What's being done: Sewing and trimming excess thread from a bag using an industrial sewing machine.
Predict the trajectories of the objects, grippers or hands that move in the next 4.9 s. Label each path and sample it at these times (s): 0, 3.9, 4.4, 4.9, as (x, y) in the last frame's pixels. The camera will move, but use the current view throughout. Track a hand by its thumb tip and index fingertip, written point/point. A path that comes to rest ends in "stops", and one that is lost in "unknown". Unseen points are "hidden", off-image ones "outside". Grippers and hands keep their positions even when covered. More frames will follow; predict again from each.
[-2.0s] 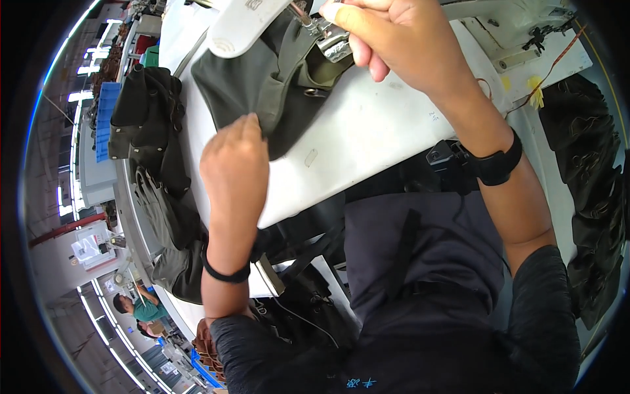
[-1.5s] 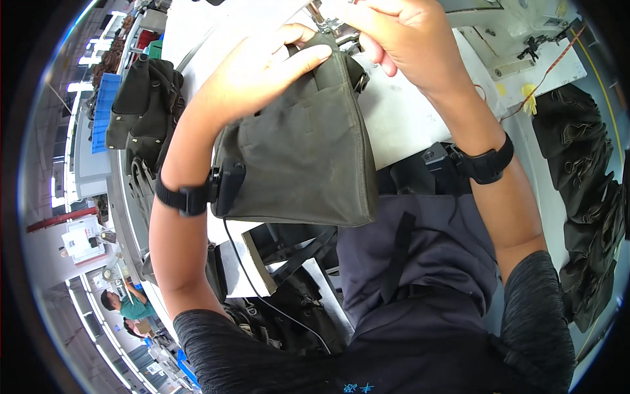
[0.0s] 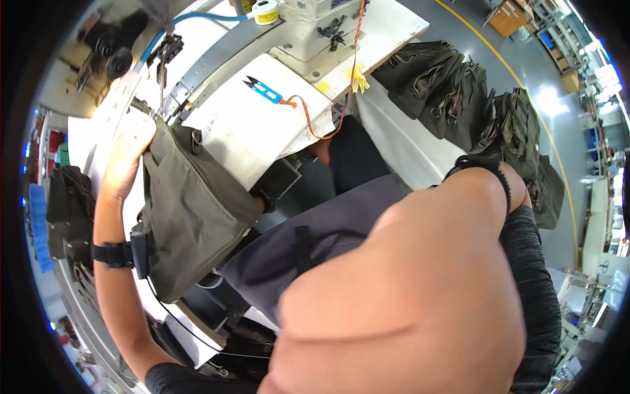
olive green fabric bag: (192, 209) (183, 221) (197, 212) (196, 209)
left hand: (150, 130)/(158, 126) (144, 139)/(147, 126) (146, 147)/(143, 133) (147, 140)/(148, 130)

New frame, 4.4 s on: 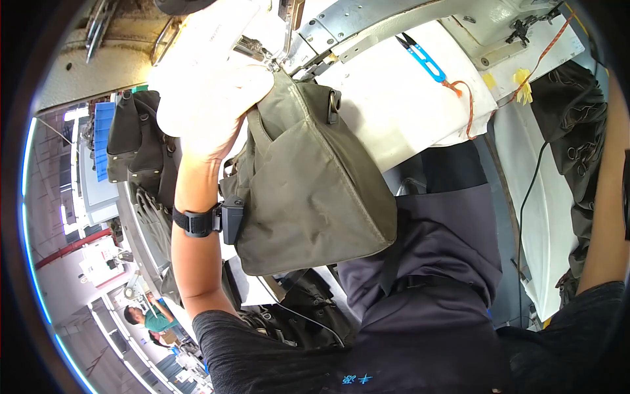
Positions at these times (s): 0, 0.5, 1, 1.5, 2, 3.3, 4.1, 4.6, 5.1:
olive green fabric bag: (310, 179) (308, 170) (302, 188) (304, 185) (324, 176) (321, 169) (327, 167) (270, 174) (228, 116)
left hand: (253, 93)/(249, 74) (255, 83)/(257, 69) (272, 109)/(270, 103) (288, 100)/(283, 103) (287, 90)/(273, 97) (289, 87)/(285, 26) (259, 94)/(260, 76) (201, 103)/(196, 94) (272, 162)/(246, 114)

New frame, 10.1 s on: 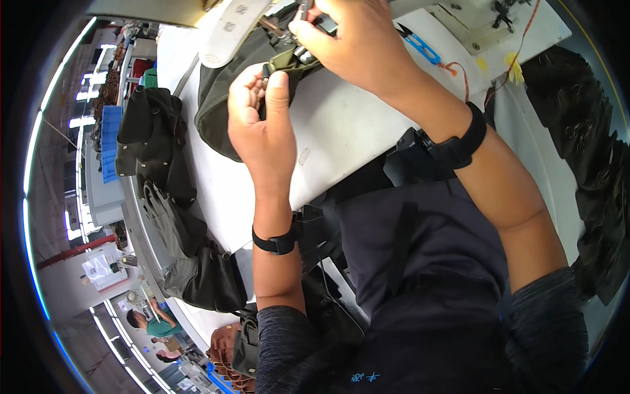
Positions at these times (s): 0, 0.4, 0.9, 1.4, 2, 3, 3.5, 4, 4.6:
olive green fabric bag: (224, 98) (232, 80) (244, 91) (238, 111) (237, 110) (239, 97) (238, 100) (235, 91) (236, 79)
left hand: (276, 76)/(268, 65) (271, 75)/(267, 68) (311, 91)/(288, 67) (325, 99)/(299, 66) (305, 86)/(299, 63) (310, 64)/(292, 70) (296, 65)/(291, 67) (286, 55)/(281, 58) (298, 91)/(288, 67)
right hand: (302, 23)/(312, 19) (306, 29)/(309, 26) (333, 13)/(332, 9) (326, 77)/(308, 75) (328, 73)/(315, 76) (332, 65)/(326, 65) (324, 81)/(321, 81) (313, 63)/(314, 66) (327, 77)/(325, 76)

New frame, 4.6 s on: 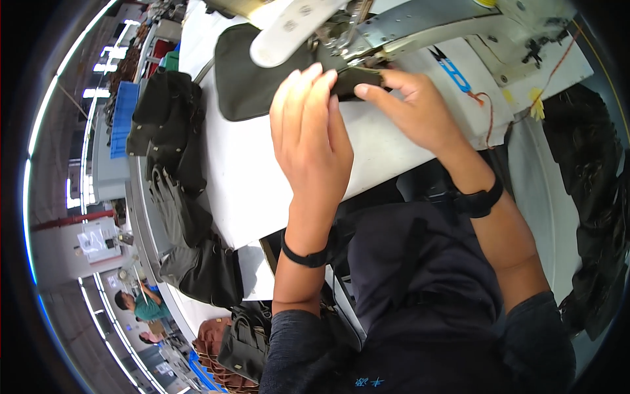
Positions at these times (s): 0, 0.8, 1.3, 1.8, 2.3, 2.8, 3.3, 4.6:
olive green fabric bag: (271, 77) (272, 83) (264, 76) (262, 68) (258, 68) (269, 86) (268, 81) (260, 81)
metal swing-arm sewing guide: (360, 18) (360, 18) (360, 18) (359, 18) (351, 18) (354, 31) (359, 39) (353, 33)
left hand: (333, 100)/(328, 74) (341, 114)/(348, 71) (333, 106)/(341, 65) (328, 102)/(340, 69) (321, 100)/(336, 65) (336, 112)/(344, 64) (340, 113)/(348, 65) (345, 117)/(340, 71)
right hand: (362, 90)/(358, 88) (365, 75)/(365, 91) (370, 60)/(364, 71) (372, 19)/(352, 30) (375, 16)/(368, 37) (356, 40)/(368, 36) (370, 39)/(369, 44) (364, 39)/(363, 39)

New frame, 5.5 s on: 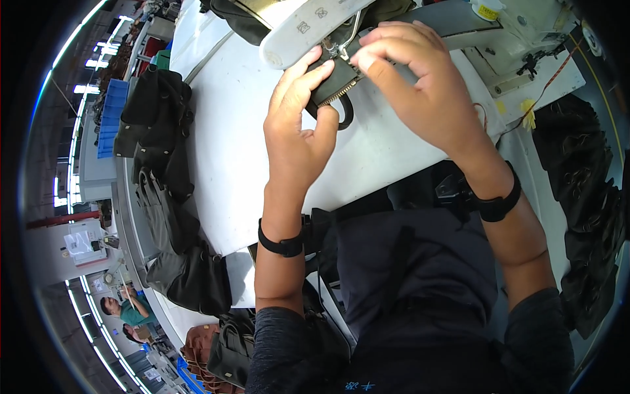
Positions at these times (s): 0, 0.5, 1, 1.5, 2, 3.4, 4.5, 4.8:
olive green fabric bag: (320, 59) (302, 56) (307, 57) (310, 60) (305, 60) (310, 58) (292, 50) (285, 46)
metal swing-arm sewing guide: (353, 32) (366, 19) (359, 28) stops
left hand: (322, 103)/(333, 66) (326, 85)/(327, 61) (323, 98)/(334, 77) (330, 97)/(338, 78) (336, 93)/(339, 75) (331, 96)/(339, 75) (341, 99)/(343, 77) (337, 91)/(336, 83)
right hand: (370, 61)/(371, 59) (354, 35)/(369, 34) (368, 91)/(352, 83) (354, 84)/(342, 90) (355, 82)/(345, 89) (353, 89)/(339, 92) (356, 70)/(357, 90) (352, 74)/(353, 90)

